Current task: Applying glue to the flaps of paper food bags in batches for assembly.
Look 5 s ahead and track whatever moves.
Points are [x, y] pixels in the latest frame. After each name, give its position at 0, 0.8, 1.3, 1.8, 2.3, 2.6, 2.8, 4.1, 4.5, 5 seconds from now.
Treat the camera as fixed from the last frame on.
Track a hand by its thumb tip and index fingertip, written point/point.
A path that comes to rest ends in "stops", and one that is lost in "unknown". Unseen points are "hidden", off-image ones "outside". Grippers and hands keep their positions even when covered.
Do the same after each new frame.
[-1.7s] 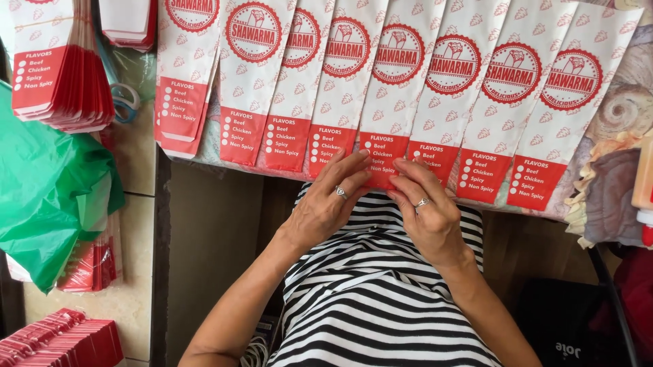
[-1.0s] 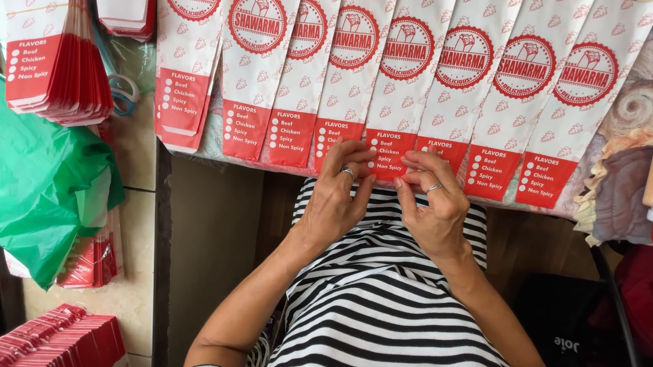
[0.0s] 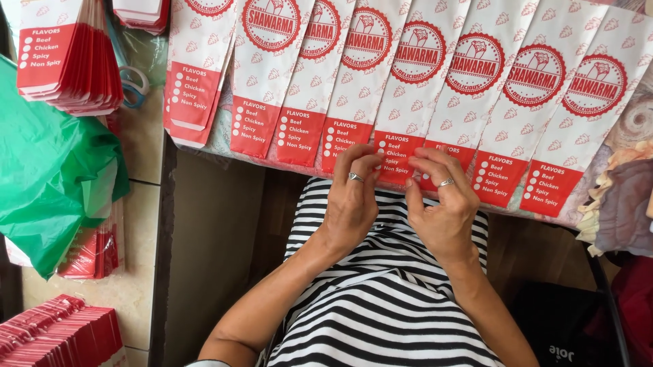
left hand: [372, 169]/[379, 161] [328, 174]/[330, 162] [322, 173]/[326, 168] [326, 163]/[320, 164] [314, 158]/[321, 150] [316, 155]/[315, 145] [320, 161]/[324, 149] [271, 158]/[273, 158] [291, 154]/[267, 144] [265, 147]/[263, 144]
right hand: [407, 173]/[409, 158] [349, 181]/[346, 166] [352, 179]/[351, 173] [348, 171]/[357, 168] [354, 165]/[352, 153] [353, 166]/[353, 152] [337, 164]/[347, 151] [299, 164]/[304, 164] [299, 159]/[304, 157] [297, 155]/[306, 153]

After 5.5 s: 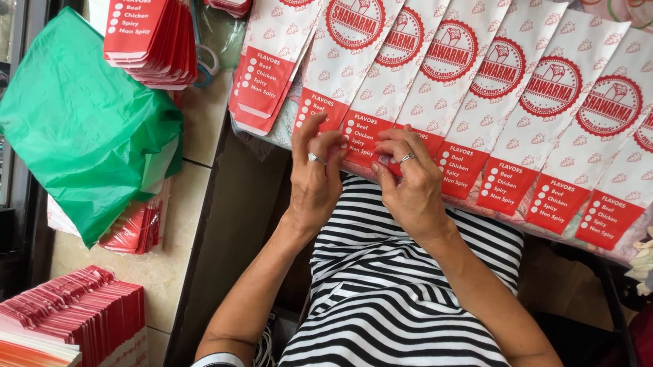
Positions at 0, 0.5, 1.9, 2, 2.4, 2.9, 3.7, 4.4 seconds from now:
shawarma paper bag: [343, 56] [344, 54] [339, 57] [338, 55] [341, 52] [345, 41] stops
left hand: [341, 146]/[340, 135] [298, 146]/[303, 126] [300, 132]/[288, 120] [301, 131]/[289, 118] [288, 125]/[288, 115] [301, 128]/[293, 114] [453, 146]/[445, 137] outside
right hand: [373, 159]/[377, 150] [313, 157]/[319, 143] [324, 144]/[330, 144] [320, 138]/[328, 137] [324, 139]/[328, 143] [317, 139]/[329, 129] outside outside

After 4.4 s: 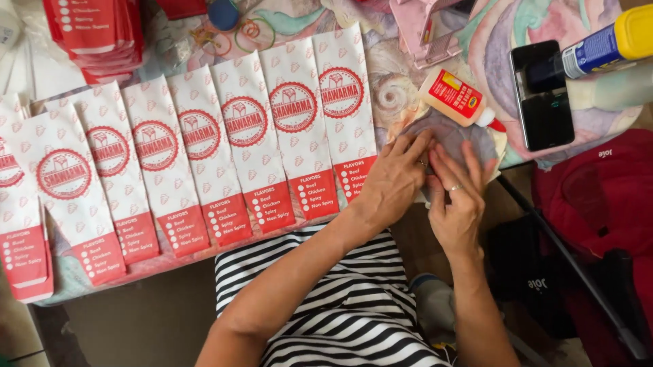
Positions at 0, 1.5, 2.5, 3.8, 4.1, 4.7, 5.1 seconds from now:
shawarma paper bag: [69, 192] [69, 192] [69, 192] [68, 195] [134, 166] hidden hidden
batch of shawarma paper bags: [251, 141] [251, 141] [251, 141] [249, 146] [231, 153] [224, 146] [220, 149]
gray and cream cloth rag: [449, 148] [446, 156] [442, 156] [439, 164] stops
left hand: [427, 172]/[429, 144] [406, 162]/[421, 155] [408, 167]/[412, 175] [119, 179]/[29, 177] [193, 159]/[131, 142] [204, 157]/[148, 128] [179, 168]/[130, 155]
right hand: [429, 174]/[431, 154] [470, 162]/[473, 157] [462, 173]/[463, 171] [328, 149]/[347, 111] [298, 164]/[306, 119] [259, 172]/[280, 107] [265, 149]/[279, 107]

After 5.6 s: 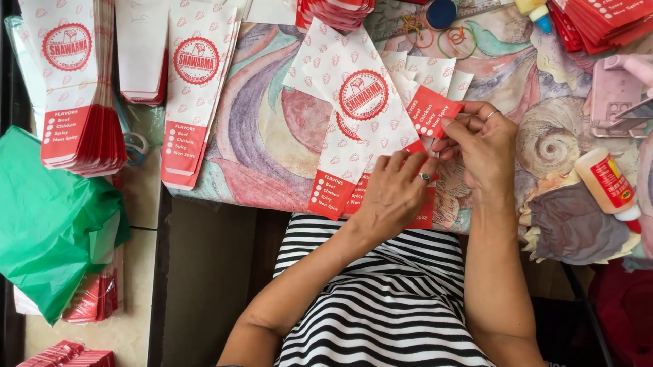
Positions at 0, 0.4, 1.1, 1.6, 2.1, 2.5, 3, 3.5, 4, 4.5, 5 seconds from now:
batch of shawarma paper bags: [372, 124] [378, 129] [386, 134] [391, 103] [385, 134] [396, 133] [381, 125] [381, 146] [376, 147] [410, 165] [413, 172]
left hand: [425, 184]/[436, 161] [390, 189]/[399, 182] [386, 144]/[351, 111] [396, 128]/[379, 100] [378, 139]/[368, 95] [373, 141]/[365, 93] [363, 142]/[354, 103] [374, 150]/[366, 98] [369, 149]/[361, 97] [337, 158]/[311, 101] [381, 175]/[364, 124]
right hand: [444, 119]/[454, 104] [454, 180]/[481, 162] [396, 139]/[426, 123] [428, 153]/[438, 101] [464, 165]/[471, 138] [504, 174]/[519, 172] [486, 187]/[536, 160] [508, 177]/[505, 172] [472, 210]/[503, 159] [475, 181]/[493, 174] [499, 199]/[548, 168]

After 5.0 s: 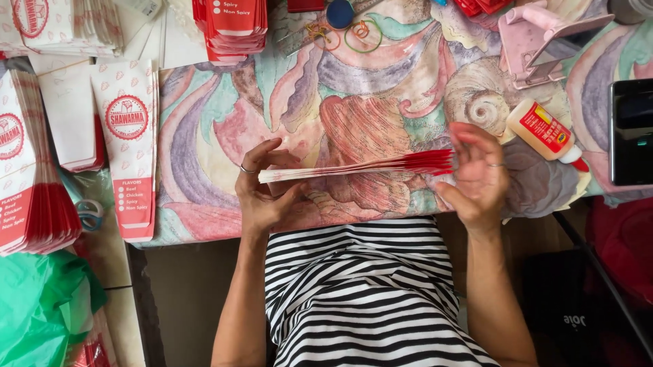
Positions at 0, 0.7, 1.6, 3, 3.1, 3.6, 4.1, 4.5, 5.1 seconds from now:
batch of shawarma paper bags: [357, 168] [357, 173] [355, 173] [349, 252] [366, 264] [341, 233] [385, 236] [378, 227] [391, 245]
left hand: [312, 183]/[279, 139] [310, 183]/[289, 151] [307, 179]/[293, 153] [439, 263]/[421, 264] [436, 299]/[431, 296] [316, 200]/[310, 201] [397, 245]/[397, 207] [374, 216]/[374, 212] [380, 230]/[386, 200]
right hand: [429, 177]/[461, 136] [453, 150]/[452, 152] [428, 171]/[435, 156] [428, 256]/[433, 255] [430, 294]/[437, 287] [516, 225]/[515, 234] [408, 233]/[412, 225] [443, 212]/[443, 214] [416, 234]/[421, 228]

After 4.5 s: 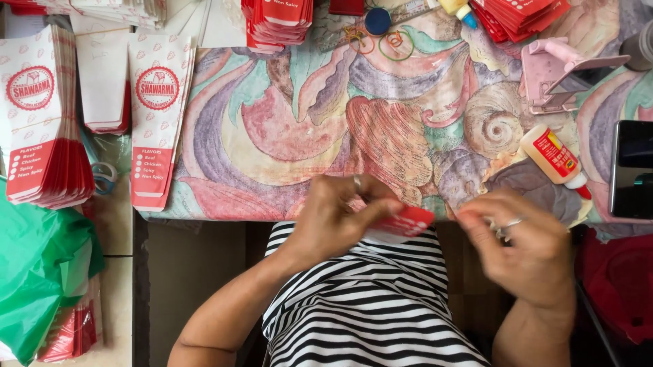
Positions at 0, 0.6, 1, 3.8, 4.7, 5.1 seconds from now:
batch of shawarma paper bags: [393, 224] [402, 243] [390, 229] outside hidden hidden
pair of shawarma paper bags: hidden hidden hidden [246, 125] [298, 129] [298, 129]
shawarma paper bag: hidden hidden hidden [262, 117] [392, 115] [405, 126]
left hand: [399, 207]/[397, 204] [405, 218]/[411, 193] [396, 214]/[392, 211] [305, 177]/[264, 143] [373, 192]/[382, 183] [404, 219]/[401, 210]
right hand: [463, 212]/[463, 214] [436, 229]/[440, 224] [466, 217]/[465, 219] [425, 71]/[438, 32] [406, 198]/[404, 189] [406, 218]/[409, 206]

